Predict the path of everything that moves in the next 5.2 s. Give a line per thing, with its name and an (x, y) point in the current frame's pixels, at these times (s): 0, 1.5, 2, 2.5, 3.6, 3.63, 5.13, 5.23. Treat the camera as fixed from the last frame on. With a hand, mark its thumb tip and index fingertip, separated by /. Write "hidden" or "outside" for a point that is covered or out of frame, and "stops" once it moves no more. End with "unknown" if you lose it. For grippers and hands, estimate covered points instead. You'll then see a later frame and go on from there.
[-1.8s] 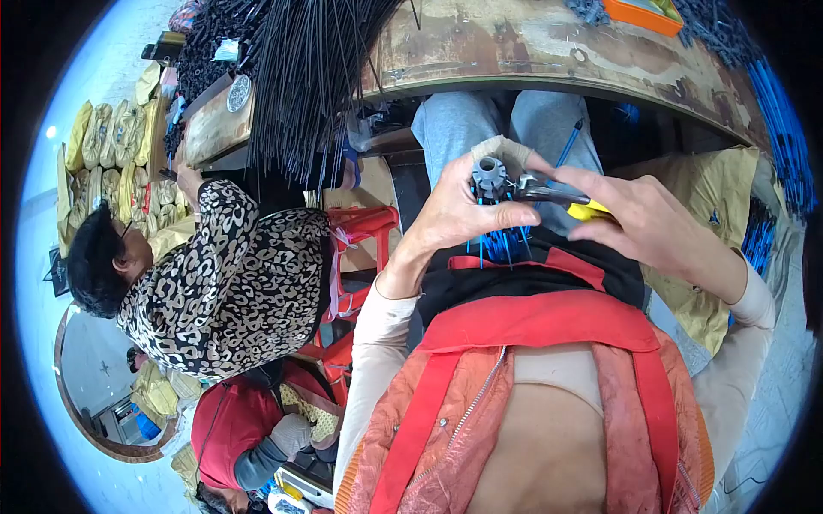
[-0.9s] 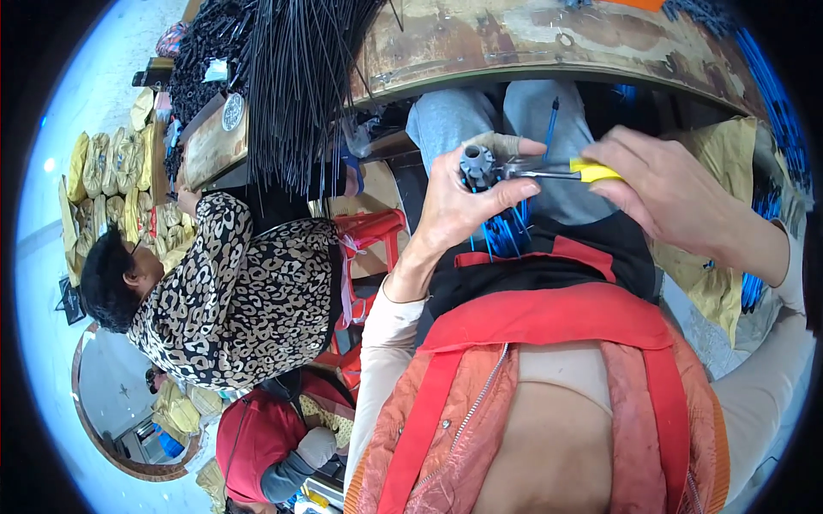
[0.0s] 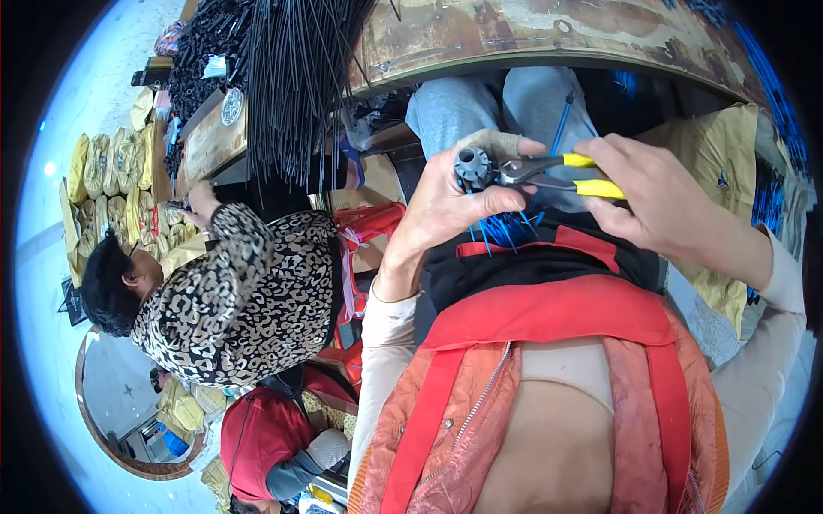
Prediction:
yellow-handled pliers: (547, 173) (567, 153) (613, 17) (625, 15) stops
blue umbrella rib assembly: (489, 203) (497, 184) (370, 154) (591, 174) (532, 233) (532, 236) (518, 171) (516, 166)
left hand: (532, 209)/(532, 159) (546, 187)/(521, 159) (192, 143)/(227, 110) (449, 96)/(499, 101) (518, 235)/(519, 223) (515, 235)/(518, 226) (519, 185)/(525, 156) (508, 185)/(516, 159)
right hand: (582, 194)/(598, 158) (590, 181)/(629, 192) (622, 43)/(618, 5) (622, 179)/(613, 129) (559, 220)/(549, 194) (557, 224)/(546, 202) (548, 169)/(529, 158) (547, 177)/(521, 157)

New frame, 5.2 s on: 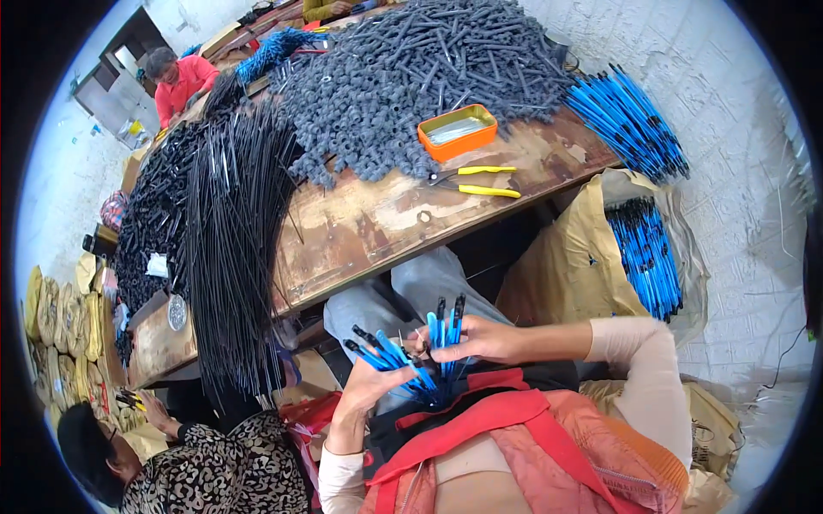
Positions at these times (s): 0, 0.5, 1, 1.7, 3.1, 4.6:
blue umbrella rib assembly: (418, 356) (432, 350) (439, 364) (447, 389) (460, 393) (462, 412)
gray plastic notched tube: hidden hidden (463, 60) (433, 368) (455, 385) (461, 406)
left hand: (417, 371)/(417, 348) (428, 365)/(430, 339) (442, 380)/(442, 349) (450, 399)/(431, 374) (458, 405)/(447, 377) (411, 421)/(432, 401)
right hand: (441, 358)/(419, 349) (474, 89)/(476, 88) (462, 80)/(460, 72) (425, 355)/(430, 354) (455, 374)/(451, 369) (470, 417)/(462, 397)

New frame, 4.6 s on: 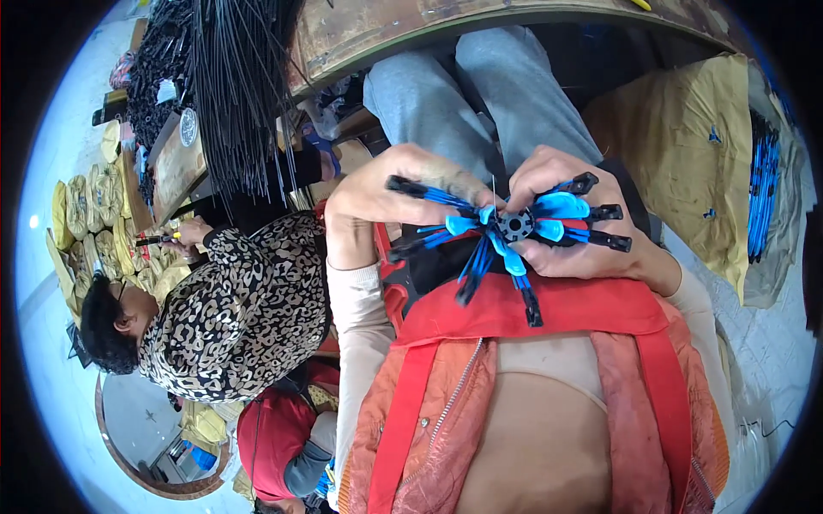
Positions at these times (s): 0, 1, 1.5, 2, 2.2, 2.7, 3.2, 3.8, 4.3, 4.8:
yellow-handled pliers: (640, 4) (640, 4) (640, 4) (640, 4) (640, 4) (640, 4) (640, 4) (640, 4) outside (533, 130)
blue umbrella rib assembly: (514, 234) (536, 282) (494, 146) (491, 118) (485, 116) (498, 151) (501, 165) (449, 146) (437, 168) (456, 179)
gray plastic notched tube: (516, 225) (535, 276) (489, 138) (483, 114) (477, 117) (494, 147) (497, 166) (441, 141) (433, 165) (440, 178)
left hand: (439, 229)/(476, 205) (508, 273)/(501, 249) (452, 147)/(448, 101) (486, 142)/(456, 111) (477, 132)/(455, 105) (515, 171)/(497, 135) (510, 169)/(498, 142) (477, 144)/(469, 137) (468, 156)/(456, 153) (494, 185)/(471, 138)
right hand: (523, 247)/(521, 211) (548, 292)/(538, 258) (507, 155)/(490, 111) (489, 131)/(497, 97) (508, 158)/(502, 79) (518, 174)/(510, 158) (511, 182)/(507, 174) outside (613, 24)/(600, 20) (588, 132)/(539, 93)

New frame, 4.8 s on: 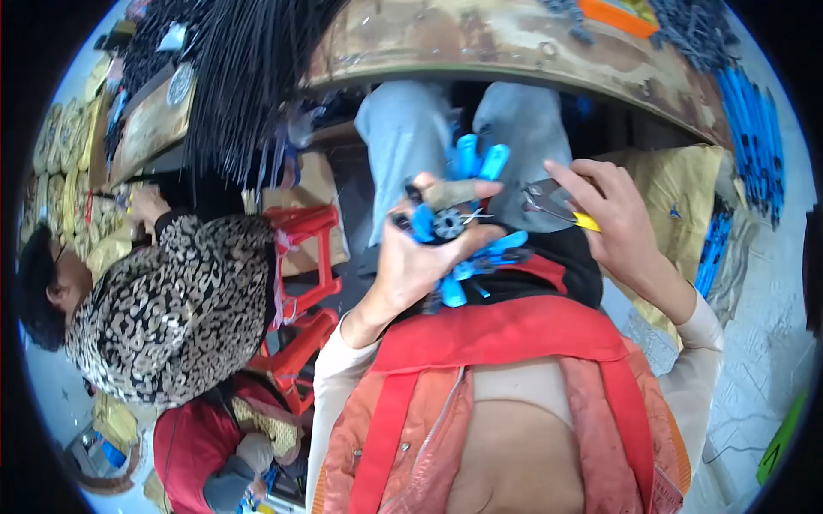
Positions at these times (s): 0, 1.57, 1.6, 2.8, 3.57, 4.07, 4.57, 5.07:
yellow-handled pliers: (566, 209) (529, 225) (527, 227) (514, 217) (538, 230) (668, 108) (667, 86) (667, 86)
blue umbrella rib assembly: (463, 227) (464, 230) (462, 232) (451, 217) (479, 214) (419, 123) (697, 82) (783, 132)
gray plastic notched tube: (447, 224) (461, 226) (459, 227) (447, 211) (469, 212) hidden hidden hidden
left hand: (497, 241)/(488, 193) (494, 267)/(495, 212) (493, 268)/(496, 213) (480, 248)/(490, 201) (497, 252)/(493, 219) (376, 73)/(389, 53) outside (701, 124)/(703, 124)
right hand: (581, 208)/(555, 167) (566, 222)/(546, 193) (567, 241)/(546, 210) (538, 259)/(545, 222) (557, 228)/(582, 281) (658, 126)/(673, 113) (689, 203)/(729, 126) (768, 158)/(788, 156)

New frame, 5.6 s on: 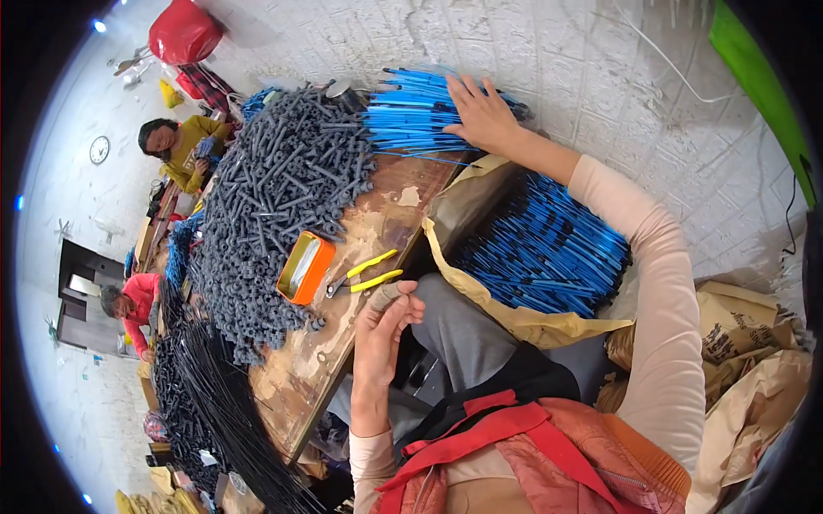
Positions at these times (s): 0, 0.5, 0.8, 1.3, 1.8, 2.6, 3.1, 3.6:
white plastic tying strip: hidden hidden outside outside (391, 254) (440, 215) (434, 194) (408, 128)
left hand: (402, 299)/(410, 284) (382, 340)/(389, 325) (383, 338)/(391, 324) (339, 329)/(343, 307) (255, 321)/(314, 329) (352, 234)/(387, 222) (360, 210)/(374, 198) (406, 182)/(413, 179)
right hand: (447, 126)/(451, 83) (434, 123)/(439, 75) outside (436, 169)/(434, 167) (462, 403)/(466, 399) (518, 261)/(487, 260) (519, 156)/(495, 165) (453, 63)/(459, 68)

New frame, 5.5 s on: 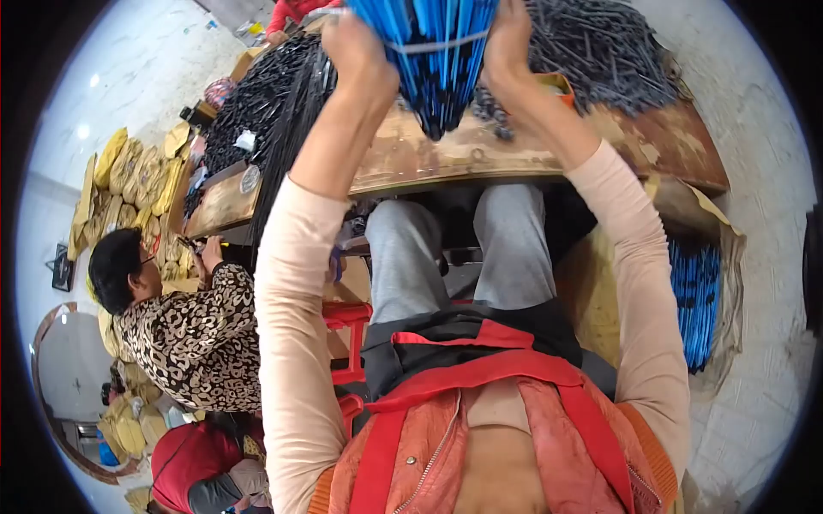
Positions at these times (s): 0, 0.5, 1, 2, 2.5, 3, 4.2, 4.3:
large bundle of blue umbrella ribs: (431, 45) (392, 83) (390, 297) (416, 314) (409, 319) (415, 325) (416, 307) (407, 346)
white plastic tying strip: (435, 46) (404, 149) (542, 269) (454, 346) (393, 313) (431, 295) (360, 313) (371, 362)
left hand: (348, 7)/(367, 2) (333, 104)/(345, 93) (353, 223)/(369, 227) (399, 230)/(399, 228) (418, 257)/(428, 261) (417, 265)/(431, 269) (368, 279)/(377, 287) (377, 338)/(379, 332)
right hand: outside (452, 75)/(435, 86) (502, 249)/(486, 246) (439, 312)/(446, 317) (424, 304)/(428, 301) (422, 254)/(430, 252) (439, 295)/(439, 302) (424, 299)/(429, 301)

